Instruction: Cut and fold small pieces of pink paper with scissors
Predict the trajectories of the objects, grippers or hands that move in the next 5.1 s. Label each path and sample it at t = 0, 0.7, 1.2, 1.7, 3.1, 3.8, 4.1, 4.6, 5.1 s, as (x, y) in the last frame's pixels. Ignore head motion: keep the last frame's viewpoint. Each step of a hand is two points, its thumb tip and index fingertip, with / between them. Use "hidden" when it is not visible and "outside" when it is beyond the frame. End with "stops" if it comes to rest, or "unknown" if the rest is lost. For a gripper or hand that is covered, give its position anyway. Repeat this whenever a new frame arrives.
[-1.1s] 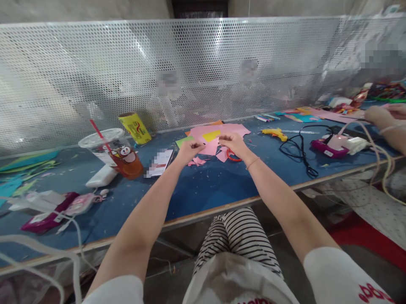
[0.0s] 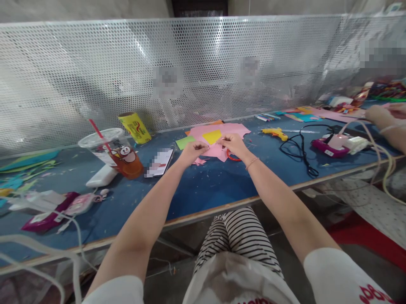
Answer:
small pink paper piece: (214, 150) (216, 152) (214, 155) (214, 156) (220, 152) (219, 155) (220, 154) (213, 147) (193, 138)
left hand: (210, 149)/(209, 150) (214, 149)/(211, 148) (215, 148)/(212, 150) (215, 148)/(213, 151) (211, 159)/(214, 156) (217, 156)/(214, 158) (219, 156)/(215, 158) (215, 151)/(209, 153) (202, 142)/(200, 139)
right hand: (216, 141)/(219, 145) (217, 141)/(220, 145) (214, 146)/(215, 149) (213, 146)/(218, 149) (220, 138)/(223, 143) (222, 134)/(221, 142) (216, 144)/(224, 147) (227, 145)/(229, 148) (230, 146)/(237, 152)

